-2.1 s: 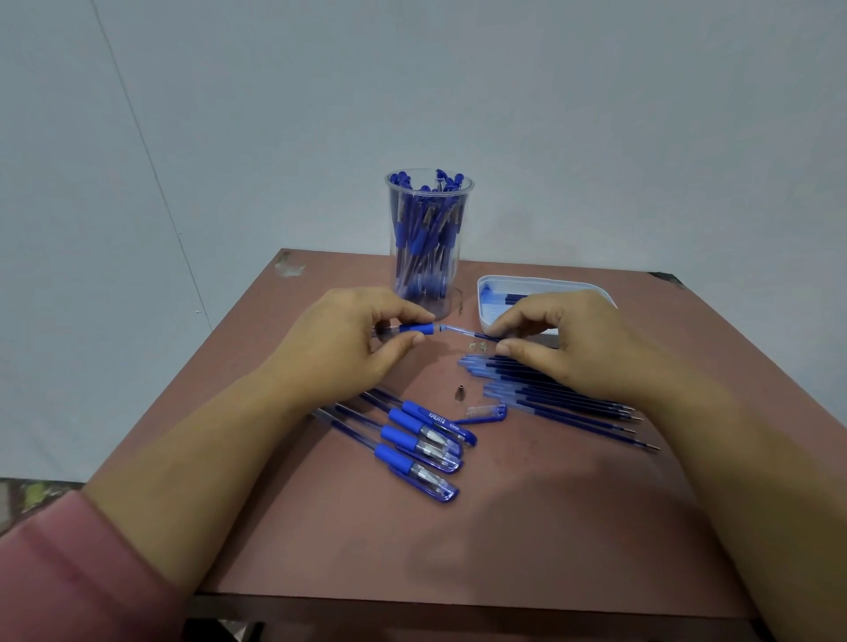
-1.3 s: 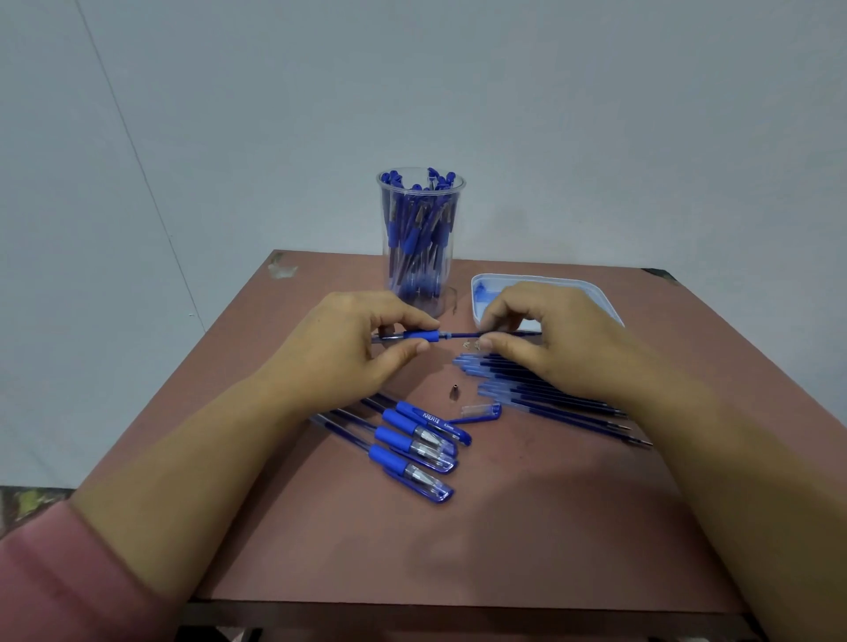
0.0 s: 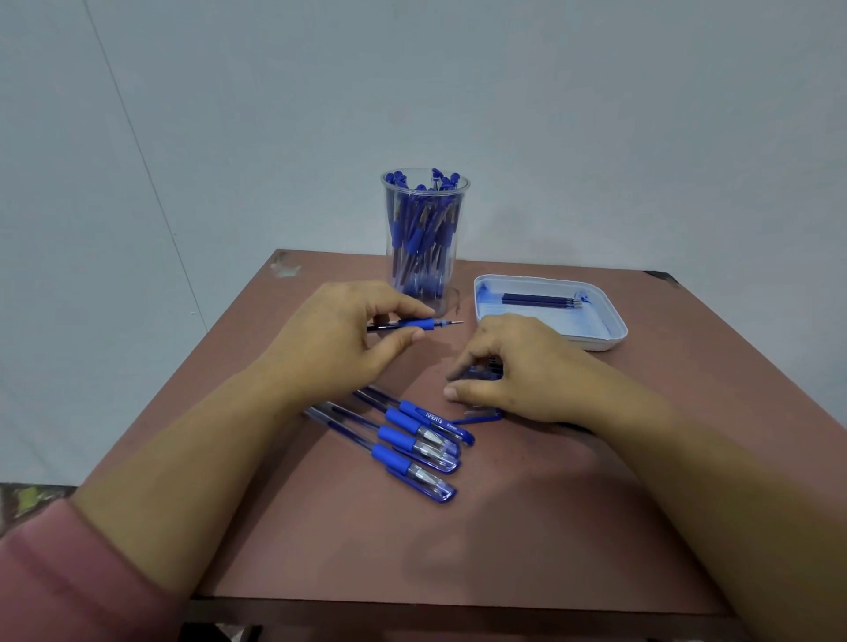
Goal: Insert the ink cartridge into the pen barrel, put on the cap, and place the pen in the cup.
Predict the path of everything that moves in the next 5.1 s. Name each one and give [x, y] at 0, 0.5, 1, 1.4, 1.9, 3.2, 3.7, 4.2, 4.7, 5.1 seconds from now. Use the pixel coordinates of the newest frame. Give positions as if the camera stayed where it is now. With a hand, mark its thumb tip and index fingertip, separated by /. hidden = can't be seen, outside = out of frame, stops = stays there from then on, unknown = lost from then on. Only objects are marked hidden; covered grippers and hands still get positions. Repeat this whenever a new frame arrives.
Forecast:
blue-grip pen barrel: [394, 326] [397, 328] [404, 335] [404, 335] [403, 334] [404, 332] [395, 326] [397, 325] [407, 337] [414, 327]
metal pen tip cone: [466, 363] [477, 323] [454, 336] [455, 334] [459, 333] [458, 330] [449, 324] [450, 325] hidden hidden
clear pen cap with blue clip: [482, 416] [482, 416] [482, 416] [482, 416] [482, 416] [482, 416] [480, 414] [487, 349] [462, 338] [469, 322]
left hand: [421, 329]/[432, 308] [425, 333]/[436, 312] [432, 342]/[445, 322] [432, 341]/[446, 320] [430, 340]/[444, 318] [434, 338]/[446, 317] [422, 331]/[432, 312] [422, 333]/[433, 312] [430, 343]/[443, 322] [439, 337]/[449, 310]
right hand: [441, 392]/[444, 380] [472, 334]/[469, 320] [453, 335]/[447, 335] [457, 335]/[454, 333] [460, 343]/[458, 326] [456, 336]/[452, 324] [477, 403]/[466, 379] [486, 352]/[485, 347] [455, 339]/[449, 330] [457, 325]/[453, 318]

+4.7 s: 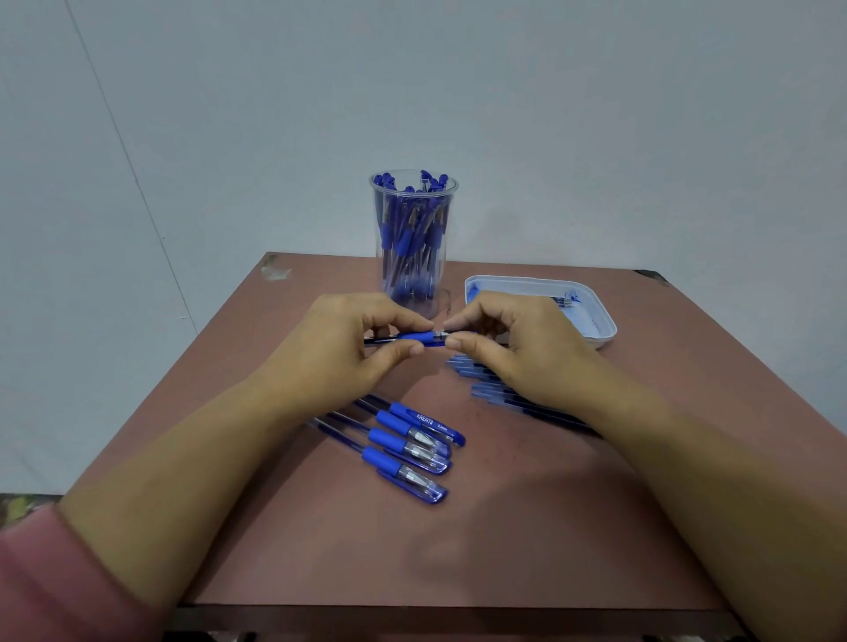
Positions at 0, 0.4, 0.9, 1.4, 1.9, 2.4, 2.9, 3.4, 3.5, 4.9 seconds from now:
blue-grip pen barrel: [396, 339] [403, 329] [488, 293] [478, 198] [433, 186] [418, 232] hidden hidden hidden hidden
clear pen cap with blue clip: [451, 339] [458, 323] [546, 272] [547, 187] [451, 142] hidden hidden hidden hidden hidden
blue-grip pen barrel: [394, 409] [394, 409] [394, 409] [394, 409] [394, 409] [394, 409] [401, 391] [416, 329] [419, 332] [394, 346]
clear pen cap with blue clip: [445, 433] [445, 433] [445, 433] [445, 433] [445, 433] [445, 433] [457, 393] [474, 323] [476, 327] [462, 411]
left hand: [419, 345]/[433, 324] [428, 338]/[438, 312] [432, 393]/[422, 341] [426, 423]/[431, 366] [425, 421]/[429, 366] [427, 417]/[430, 364] [425, 402]/[422, 367] [450, 340]/[453, 318] [446, 339]/[455, 320] [426, 359]/[436, 338]
right hand: [445, 340]/[439, 331] [446, 326]/[442, 319] [538, 267]/[531, 267] [537, 181]/[539, 169] [458, 150]/[458, 136] [457, 337]/[450, 333] [449, 398]/[446, 387] [470, 326]/[475, 311] [470, 328]/[474, 319] [443, 344]/[442, 352]

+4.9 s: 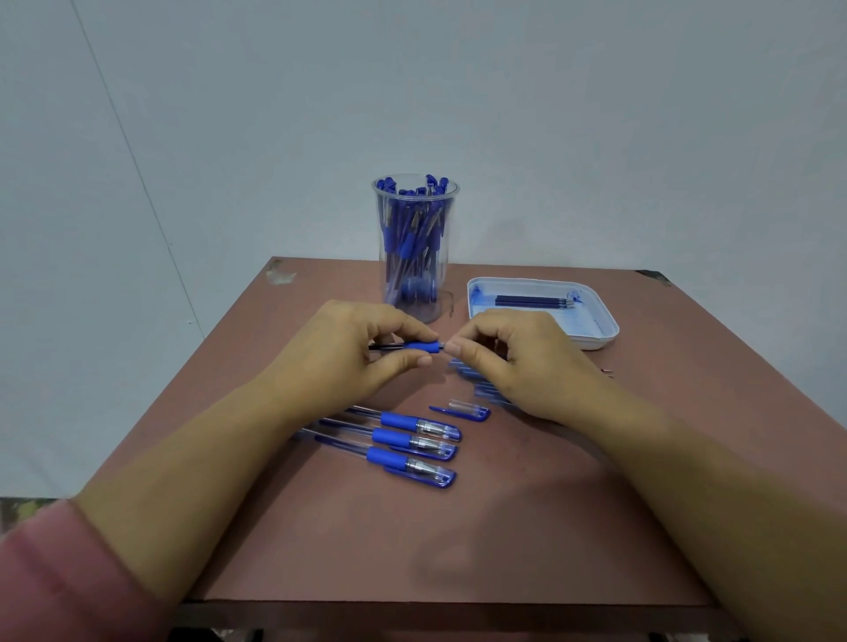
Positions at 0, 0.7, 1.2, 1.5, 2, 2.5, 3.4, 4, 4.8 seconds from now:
blue-grip pen barrel: [397, 347] [397, 343] [395, 341] [394, 343] [385, 333] [381, 333] [395, 338] [399, 340] [381, 324]
metal pen tip cone: [449, 347] [454, 344] [447, 343] [446, 343] [464, 329] [451, 384] [453, 391] stops
blue ink cartridge: hidden hidden hidden hidden [384, 331] [380, 331] [448, 337] [499, 344] [535, 396]
left hand: [429, 360]/[438, 338] [432, 349]/[438, 329] [429, 347]/[436, 328] [429, 347]/[435, 326] [417, 337]/[423, 319] [409, 338]/[414, 317] [425, 347]/[430, 326] [426, 348]/[432, 328] [404, 333]/[411, 315]
right hand: [445, 344]/[445, 352] [441, 350]/[444, 330] [443, 349]/[446, 342] [444, 344]/[443, 343] [457, 336]/[454, 325] [454, 379]/[434, 375] [463, 341]/[451, 332] [471, 348]/[463, 327] [509, 328]/[500, 318]

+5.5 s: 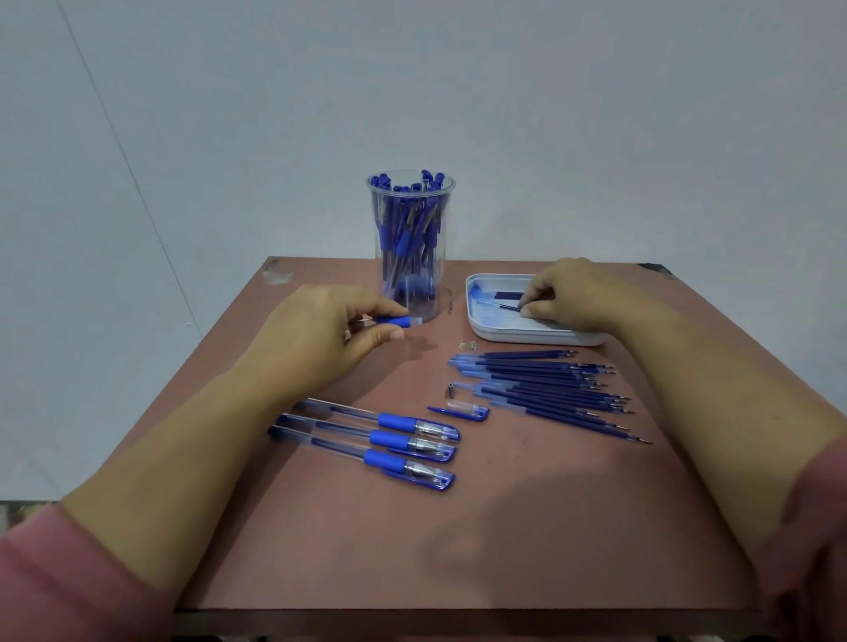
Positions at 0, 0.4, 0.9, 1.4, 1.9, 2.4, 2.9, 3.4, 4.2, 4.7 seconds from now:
blue-grip pen barrel: [376, 320] [375, 319] [379, 317] [377, 318] [393, 336] [393, 332] [391, 334] [383, 325] [390, 332] [393, 332]
metal pen tip cone: [451, 390] [451, 390] [451, 390] [451, 390] [451, 390] [451, 390] [451, 390] [449, 394] [452, 332] [447, 333]
blue ink cartridge: [520, 310] [507, 289] [495, 324] [490, 325] [477, 338] [466, 332] [389, 334] [378, 325] [385, 332] hidden
left hand: [400, 330]/[408, 311] [401, 328]/[405, 310] [402, 325]/[407, 304] [399, 325]/[404, 305] [424, 346]/[432, 325] [424, 339]/[431, 319] [422, 342]/[427, 320] [409, 331]/[416, 312] [424, 340]/[429, 321] [424, 340]/[430, 319]
right hand: [522, 309]/[518, 310] [502, 290]/[497, 284] [484, 326]/[470, 318] [481, 327]/[469, 321] [460, 347]/[446, 329] [473, 345]/[471, 321] [464, 349]/[449, 331] [445, 394]/[426, 386] [452, 340]/[447, 326] [447, 342]/[443, 325]

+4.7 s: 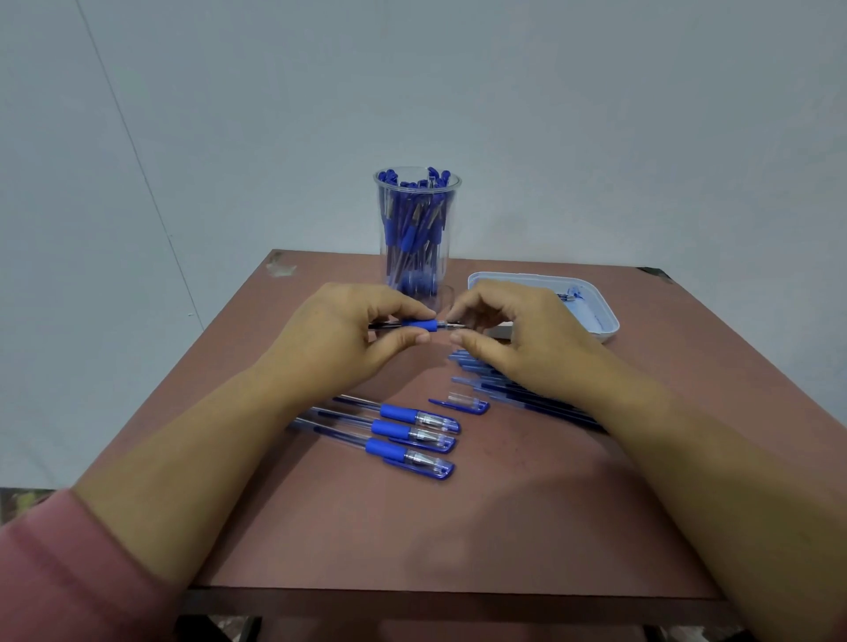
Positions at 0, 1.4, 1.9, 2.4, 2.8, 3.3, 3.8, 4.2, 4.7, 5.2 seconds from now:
blue-grip pen barrel: [397, 324] [392, 321] [387, 318] [402, 332] [405, 332] [471, 287] [480, 136] [423, 218] hidden hidden
clear pen cap with blue clip: [464, 404] [464, 404] [458, 402] [466, 336] [460, 333] [529, 270] [547, 122] [438, 166] hidden hidden
clear pen cap with blue clip: [438, 422] [438, 422] [438, 422] [438, 422] [438, 422] [438, 422] [438, 422] [438, 422] [438, 422] [444, 385]
left hand: [428, 333]/[433, 313] [418, 332]/[426, 310] [416, 327]/[421, 306] [430, 344]/[436, 321] [429, 343]/[437, 321] [448, 399]/[429, 320] [432, 445]/[423, 371] [434, 440]/[425, 370] stops
right hand: [450, 336]/[446, 319] [451, 345]/[454, 303] [453, 406]/[453, 394] [460, 347]/[462, 335] [447, 339]/[445, 328] [516, 269]/[512, 262] [545, 114]/[551, 97] [449, 156]/[436, 156] [459, 296]/[448, 282] [439, 390]/[434, 380]

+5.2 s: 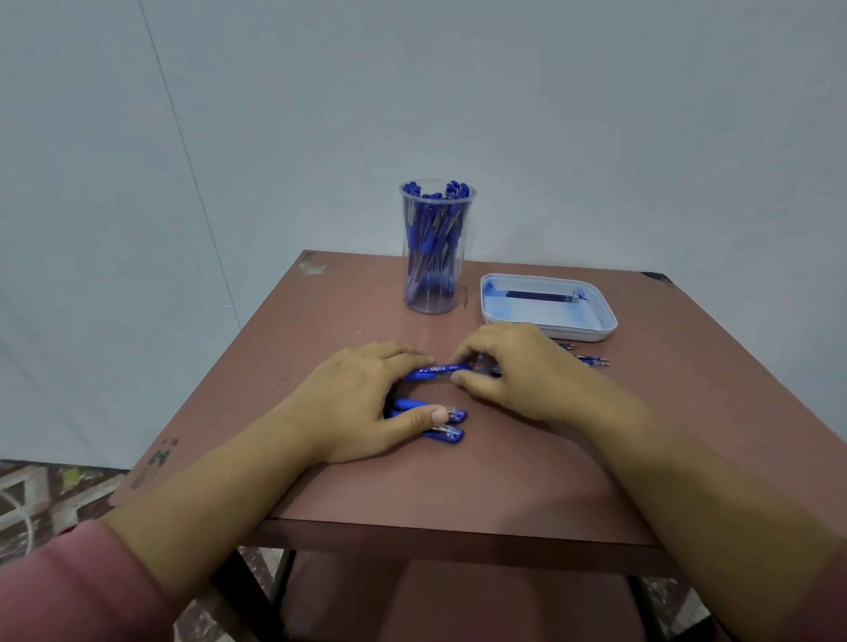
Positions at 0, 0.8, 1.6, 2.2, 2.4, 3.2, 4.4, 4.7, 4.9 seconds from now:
blue-grip pen barrel: [410, 376] [427, 326] [404, 314] [413, 320] [419, 326] [418, 328] [418, 326] [416, 323] [408, 317]
clear pen cap with blue clip: [457, 369] [475, 322] [479, 339] [471, 372] stops
metal pen tip cone: hidden hidden [447, 308] [463, 319] [462, 327] [464, 332] [460, 328] [465, 326] [476, 315]
left hand: [447, 410]/[435, 358] [460, 330]/[460, 317] [433, 319]/[441, 299] [434, 326]/[447, 306] [438, 333]/[450, 314] [440, 335]/[452, 320] [440, 332]/[451, 316] [436, 330]/[446, 314] [426, 323]/[438, 308]
right hand: [452, 373]/[448, 365] [477, 326]/[476, 316] [478, 346]/[483, 342] [469, 326]/[467, 319] [462, 330]/[459, 327] [456, 337]/[457, 319] [455, 331]/[454, 326] [460, 327]/[455, 327] [472, 318]/[469, 311]

